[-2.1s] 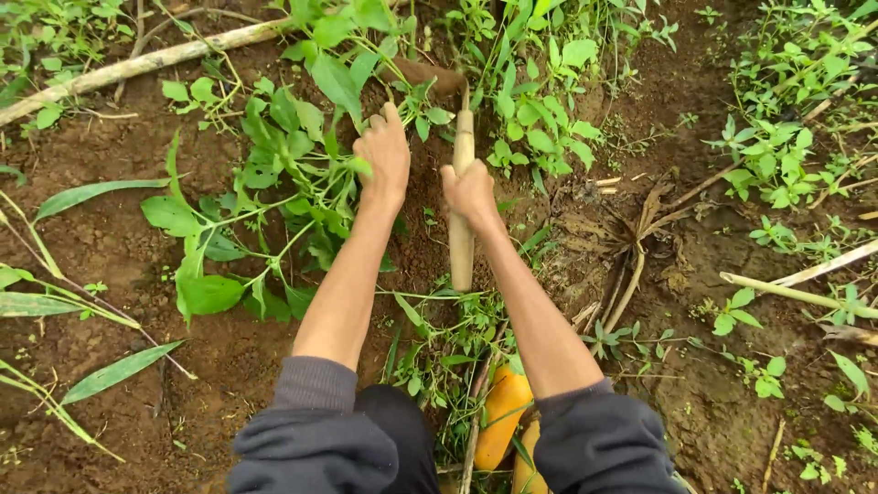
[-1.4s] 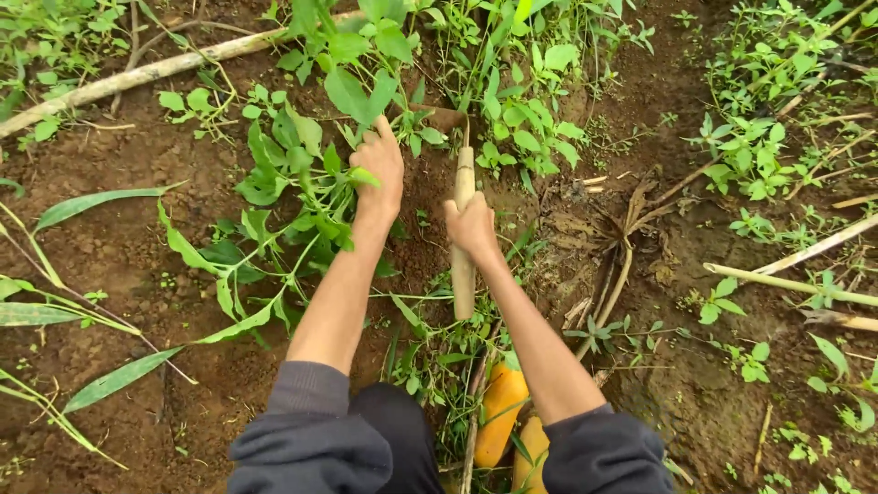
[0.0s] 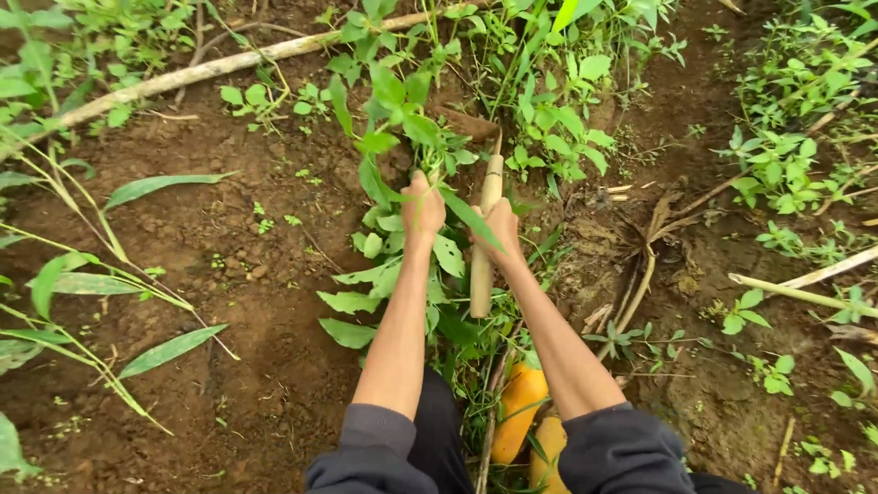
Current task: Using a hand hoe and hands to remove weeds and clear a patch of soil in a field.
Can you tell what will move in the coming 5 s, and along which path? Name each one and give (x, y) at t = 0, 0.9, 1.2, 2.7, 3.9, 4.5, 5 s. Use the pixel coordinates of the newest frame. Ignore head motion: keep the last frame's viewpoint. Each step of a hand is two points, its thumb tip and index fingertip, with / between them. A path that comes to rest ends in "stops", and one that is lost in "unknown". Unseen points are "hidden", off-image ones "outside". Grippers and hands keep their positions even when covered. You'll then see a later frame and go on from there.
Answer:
hand hoe with wooden handle: (491, 185) (490, 141) (471, 155) (486, 177) (490, 157) (494, 203) (514, 256)
large bunch of broad-leaved weeds: (405, 268) (422, 286) (409, 286) (461, 298) (464, 278) (463, 315) (489, 359)
left hand: (430, 189)/(427, 186) (440, 203)/(442, 222) (444, 220)/(443, 221) (432, 217)/(444, 200) (447, 228)/(451, 217) (460, 247)/(461, 249) (496, 294)/(492, 281)
right hand: (472, 205)/(485, 212) (478, 173)/(487, 169) (468, 200)/(482, 187) (475, 206)/(489, 200) (480, 194)/(487, 187) (482, 232)/(487, 233) (505, 255)/(515, 242)

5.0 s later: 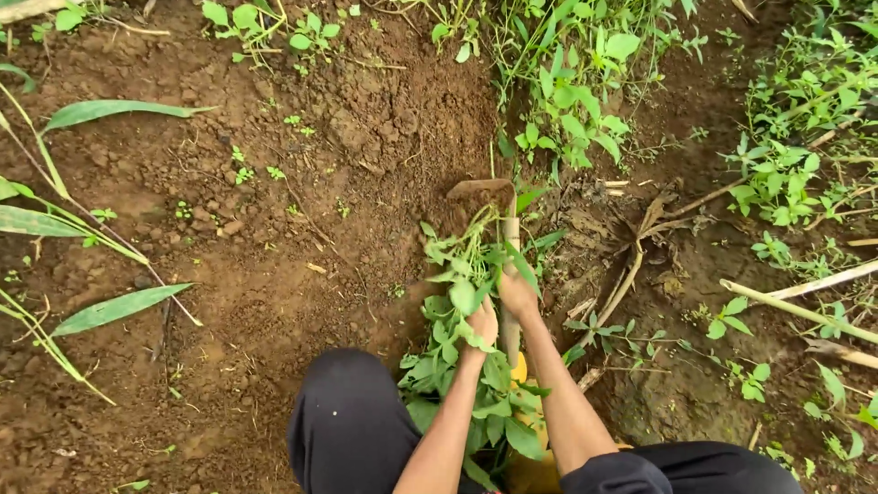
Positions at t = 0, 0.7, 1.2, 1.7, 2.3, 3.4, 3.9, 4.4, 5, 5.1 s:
hand hoe with wooden handle: (510, 240) (520, 223) (511, 175) (516, 260) (444, 177) (380, 197) (395, 162) (287, 192) (441, 150) (446, 166)
large bunch of broad-leaved weeds: (466, 343) (468, 384) (474, 389) (475, 388) (474, 408) (463, 389) stops
left hand: (483, 276)/(480, 262) (518, 317)/(498, 332) (496, 331)/(471, 315) (525, 336)/(515, 351) (473, 334)/(467, 335) (281, 237)/(289, 246) (260, 233)/(266, 230) (101, 243)/(98, 242) (395, 267)/(393, 271) (411, 279)/(402, 282)
right hand: (501, 238)/(513, 225) (506, 241)/(513, 239) (497, 208)/(499, 203) (527, 282)/(528, 271) (436, 211)/(447, 206) (374, 236)/(389, 224) (373, 192)/(390, 189) (291, 235)/(308, 210) (421, 167)/(425, 177) (427, 188)/(432, 196)

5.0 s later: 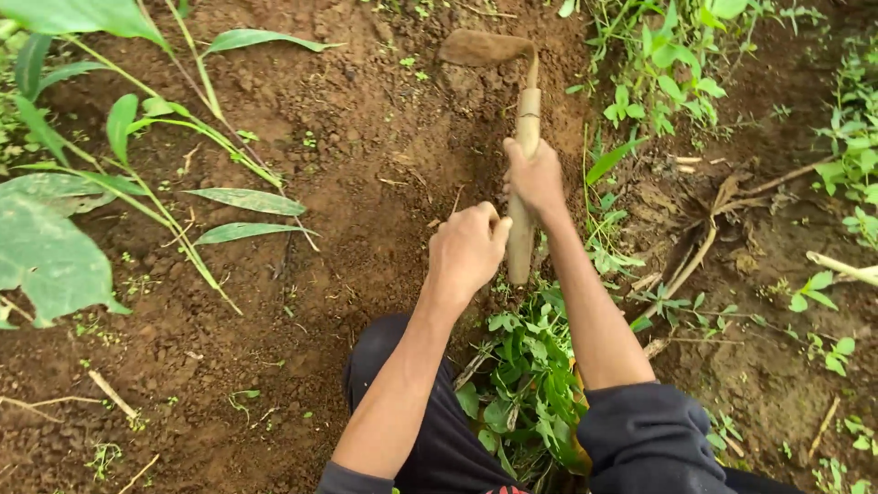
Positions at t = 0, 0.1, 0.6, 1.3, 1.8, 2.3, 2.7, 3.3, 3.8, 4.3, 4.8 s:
hand hoe with wooden handle: (528, 126) (528, 143) (559, 156) (601, 199) (590, 107) (596, 115) (604, 70) (578, 95) (585, 120) (564, 71) (563, 94)
small bunch of long-stemmed weeds: hidden hidden hidden hidden outside (462, 200) (470, 209) (483, 210) (484, 221) (493, 233) (499, 239)
left hand: (500, 222)/(491, 229) (514, 233)/(500, 240) (540, 245)/(523, 250) (565, 115)/(567, 112) (516, 44)/(503, 36) (525, 85)/(510, 100) (510, 86)/(515, 99) (517, 88)/(522, 107) (513, 92)/(513, 106) (512, 97)/(519, 115) (512, 96)/(522, 113)
right hand: (509, 142)/(509, 152) (510, 163)/(511, 172) (536, 173)/(538, 184) (578, 211)/(575, 217) (573, 120)/(574, 128) (583, 135)/(580, 140) (584, 103)/(591, 97) (559, 137)/(567, 138) (571, 154)/(571, 158) (550, 111)/(556, 112) (550, 129)/(557, 131)

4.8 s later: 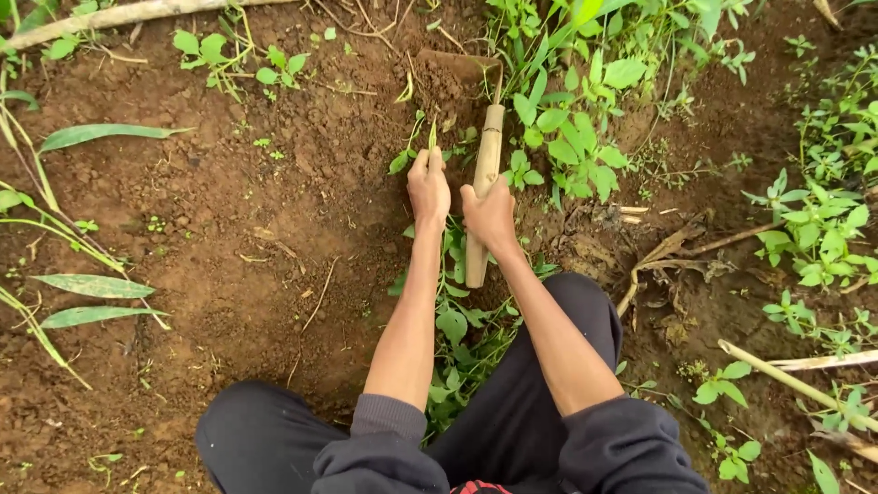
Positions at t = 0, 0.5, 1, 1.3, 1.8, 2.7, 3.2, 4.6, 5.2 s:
hand hoe with wooden handle: (488, 145) (488, 126) (500, 171) (502, 162) (485, 127) (495, 108) (486, 104) (555, 198) (548, 216)
small bunch of long-stemmed weeds: (442, 281) (452, 282) (455, 294) (447, 333) (435, 371) (435, 371) (435, 371) (435, 371) hidden
short pale plant stem: (406, 88) (406, 88) (406, 88) (406, 88) (406, 88) (441, 68) (426, 71) hidden hidden
left hand: (431, 146)/(442, 164) (430, 151)/(442, 168) (436, 158)/(445, 175) (426, 216)/(436, 233) (432, 274)/(425, 278) (439, 77)/(432, 99) (418, 86)/(429, 109) (473, 259)/(453, 253) (505, 268)/(489, 269)
right hand: (470, 184)/(486, 183) (470, 169)/(497, 156) (482, 206)/(503, 193) (479, 205)/(485, 203) (466, 172)/(484, 167) (474, 143)/(487, 143) (462, 149)/(483, 144) (528, 202)/(523, 208) (525, 219)/(521, 232)

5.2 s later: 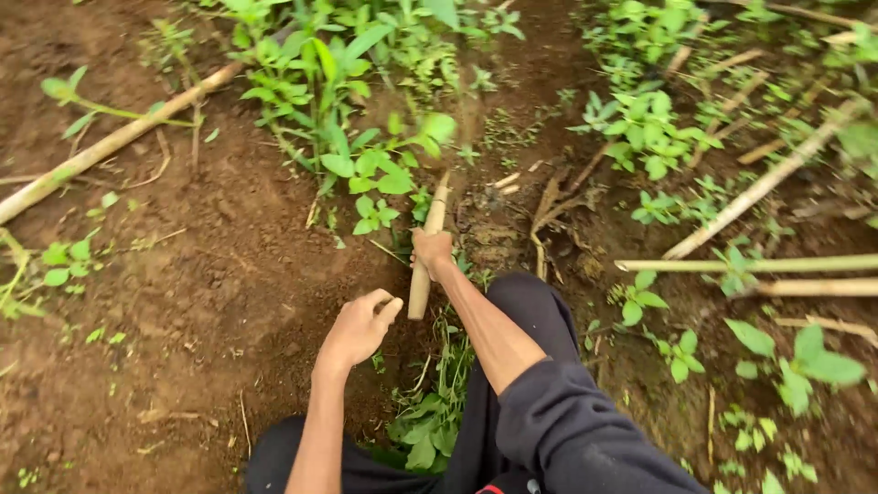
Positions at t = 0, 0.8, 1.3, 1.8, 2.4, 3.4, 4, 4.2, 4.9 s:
hand hoe with wooden handle: (436, 213) (457, 306) (462, 240) (453, 243) (461, 284) (483, 302) (398, 180) (391, 209) (414, 228)
left hand: (402, 300)/(396, 304) (403, 260)/(406, 262) (406, 261)/(410, 264) (384, 210)/(382, 206) (363, 200)/(363, 194) (336, 201)/(344, 194) (381, 211)/(359, 187) (380, 196)/(380, 186) (288, 185)/(255, 150)
right hand: (418, 228)/(424, 239) (443, 328)/(446, 331) (448, 260)/(454, 266) (438, 259)/(451, 260) (447, 303)/(456, 307) (477, 336)/(487, 330) (438, 281)/(443, 278) (419, 277)/(425, 272) (392, 244)/(392, 246)

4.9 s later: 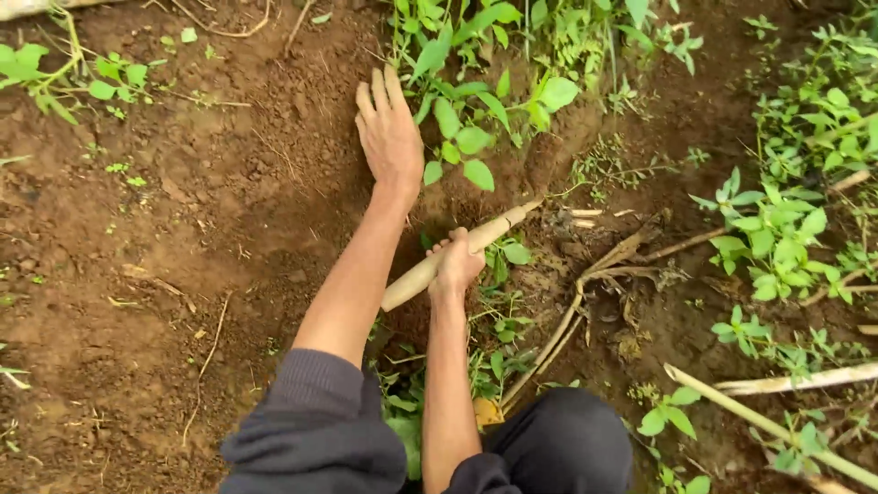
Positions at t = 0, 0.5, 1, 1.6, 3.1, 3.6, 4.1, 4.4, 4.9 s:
hand hoe with wooden handle: (488, 232) (475, 214) (468, 163) (470, 187) (471, 250) (517, 204) (554, 224) (531, 171) (541, 203)
clump of grass blades and leafy weeds: (460, 96) (453, 80) (475, 111) (479, 151) (451, 217) (493, 208) (493, 217) (481, 178) (481, 177)
left hand: (398, 121)/(388, 69) (414, 117)/(425, 133) (440, 138)/(444, 154) (445, 149)/(444, 166) (392, 134)/(394, 138) (430, 185)/(424, 155) (458, 181)/(462, 162) (451, 195)/(458, 199) (451, 196)/(466, 192)
right hand: (459, 234)/(457, 236) (452, 230)/(454, 234) (439, 185)/(456, 186) (434, 204)/(458, 210) (446, 269)/(452, 271) (493, 218)/(495, 224) (520, 239)/(523, 241) (499, 195)/(514, 200) (512, 219)/(519, 223)

